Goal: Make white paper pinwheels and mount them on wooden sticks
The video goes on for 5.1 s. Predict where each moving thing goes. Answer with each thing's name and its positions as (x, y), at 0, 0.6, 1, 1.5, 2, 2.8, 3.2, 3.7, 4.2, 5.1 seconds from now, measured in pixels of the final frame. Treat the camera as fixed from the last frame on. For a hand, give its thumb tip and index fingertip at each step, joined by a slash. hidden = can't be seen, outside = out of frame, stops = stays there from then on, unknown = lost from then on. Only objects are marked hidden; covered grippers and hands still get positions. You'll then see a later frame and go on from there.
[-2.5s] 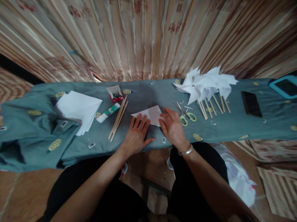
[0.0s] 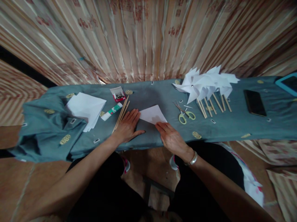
white square paper sheet: (152, 115) (151, 116) (150, 115) (152, 116) (153, 116) (153, 115) (154, 115) (154, 114) (151, 117) (153, 128)
left hand: (146, 133)/(141, 115) (152, 140)/(149, 124) (153, 139)/(150, 123) (144, 133)/(141, 119) (144, 132)/(141, 119) (144, 131)/(140, 118) (144, 131)/(139, 118) (147, 130)/(140, 111) (149, 131)/(154, 129) (139, 139)/(144, 135)
right hand: (161, 134)/(154, 126) (161, 134)/(154, 126) (156, 130)/(150, 122) (166, 134)/(161, 128) (179, 136)/(172, 131) (169, 120)/(164, 119) (169, 121)/(164, 118) (166, 121)/(166, 121) (160, 133)/(157, 129) (165, 140)/(161, 140)

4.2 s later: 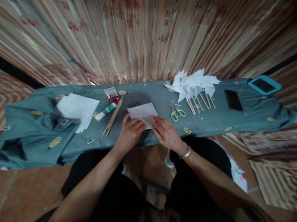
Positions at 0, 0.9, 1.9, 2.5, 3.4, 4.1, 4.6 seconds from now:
white square paper sheet: (144, 115) (147, 126) (143, 125) stops
left hand: (143, 128)/(148, 127) (134, 137)/(139, 133) (133, 131)/(133, 133) (148, 141)/(149, 128) (148, 142)/(148, 127) stops
right hand: (154, 130)/(150, 127) (159, 136)/(155, 136) (151, 120)/(153, 125) (150, 121)/(152, 124) (150, 120)/(152, 123) (149, 129)/(153, 117) (159, 126)/(161, 115)

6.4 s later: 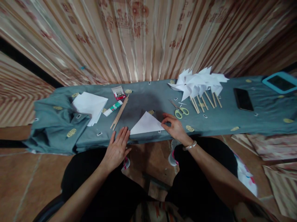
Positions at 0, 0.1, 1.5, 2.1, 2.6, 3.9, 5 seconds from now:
white square paper sheet: (147, 124) (147, 124) (164, 103) (149, 93) (143, 98) (147, 91) (146, 91)
green-handled scissors: (179, 110) (179, 110) (182, 112) (176, 106) (154, 116) (160, 118) (159, 117)
left hand: (130, 145)/(130, 130) (130, 145)/(129, 129) (152, 106)/(150, 101) (137, 95)/(135, 91) (132, 95)/(130, 90) (135, 94)/(133, 90) (135, 94)/(132, 90)
right hand: (162, 124)/(162, 125) (162, 123)/(162, 124) (181, 114)/(181, 108) (177, 109)/(177, 108) (155, 115)/(153, 119) (158, 120)/(153, 119) (157, 121)/(153, 120)

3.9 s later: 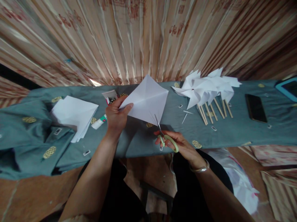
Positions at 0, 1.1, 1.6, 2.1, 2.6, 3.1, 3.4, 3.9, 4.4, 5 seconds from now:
white square paper sheet: (147, 99) (146, 99) (147, 100) (150, 102) (153, 103) (154, 104) stops
left hand: (132, 104)/(130, 98) (132, 104)/(129, 98) (133, 104)/(130, 98) (135, 106)/(133, 100) (137, 107)/(135, 101) (138, 108)/(137, 102) stops

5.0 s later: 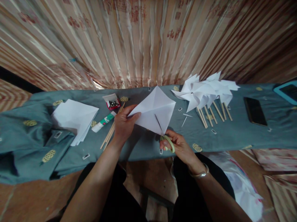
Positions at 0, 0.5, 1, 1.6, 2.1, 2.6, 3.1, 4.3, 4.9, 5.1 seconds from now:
white square paper sheet: (155, 108) (155, 108) (142, 102) (158, 131) (165, 115) (147, 109) (139, 102) (144, 106) stops
green-handled scissors: (163, 134) (164, 134) (170, 140) (180, 126) (180, 120) (169, 126) (158, 146) (157, 143) stops
left hand: (140, 113)/(138, 106) (140, 113)/(139, 107) (130, 107)/(127, 101) (148, 126)/(148, 117) (163, 129)/(158, 116) (147, 119)/(145, 118) (141, 111)/(133, 107) (146, 115)/(140, 112) stops
right hand: (161, 141)/(158, 135) (161, 141)/(158, 135) (173, 152)/(163, 145) (171, 132)/(174, 122) (170, 124)/(175, 118) (159, 132)/(161, 127) (154, 157)/(153, 152) (153, 151)/(151, 149) stops

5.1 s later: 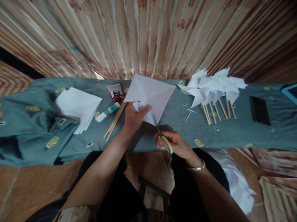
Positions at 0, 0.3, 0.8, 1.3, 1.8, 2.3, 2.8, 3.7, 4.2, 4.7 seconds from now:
white square paper sheet: (149, 97) (149, 97) (148, 98) (146, 97) (150, 100) (151, 99) (153, 101) (153, 103) (155, 105) (155, 105)
left hand: (151, 107)/(145, 104) (151, 107)/(144, 104) (151, 106)/(144, 102) (148, 107)/(145, 104) (152, 111)/(148, 110) (151, 111)/(147, 108) (153, 113)/(150, 110) (154, 114)/(151, 112) (155, 116)/(152, 112) (155, 117)/(152, 113)
right hand: (156, 143)/(154, 141) (155, 144)/(154, 141) (155, 144)/(155, 140) (156, 144)/(155, 139) (157, 143)/(156, 139) (157, 142)/(157, 138) (158, 142)/(157, 138) (158, 140)/(159, 139) (159, 140)/(159, 138) (159, 140)/(161, 140)

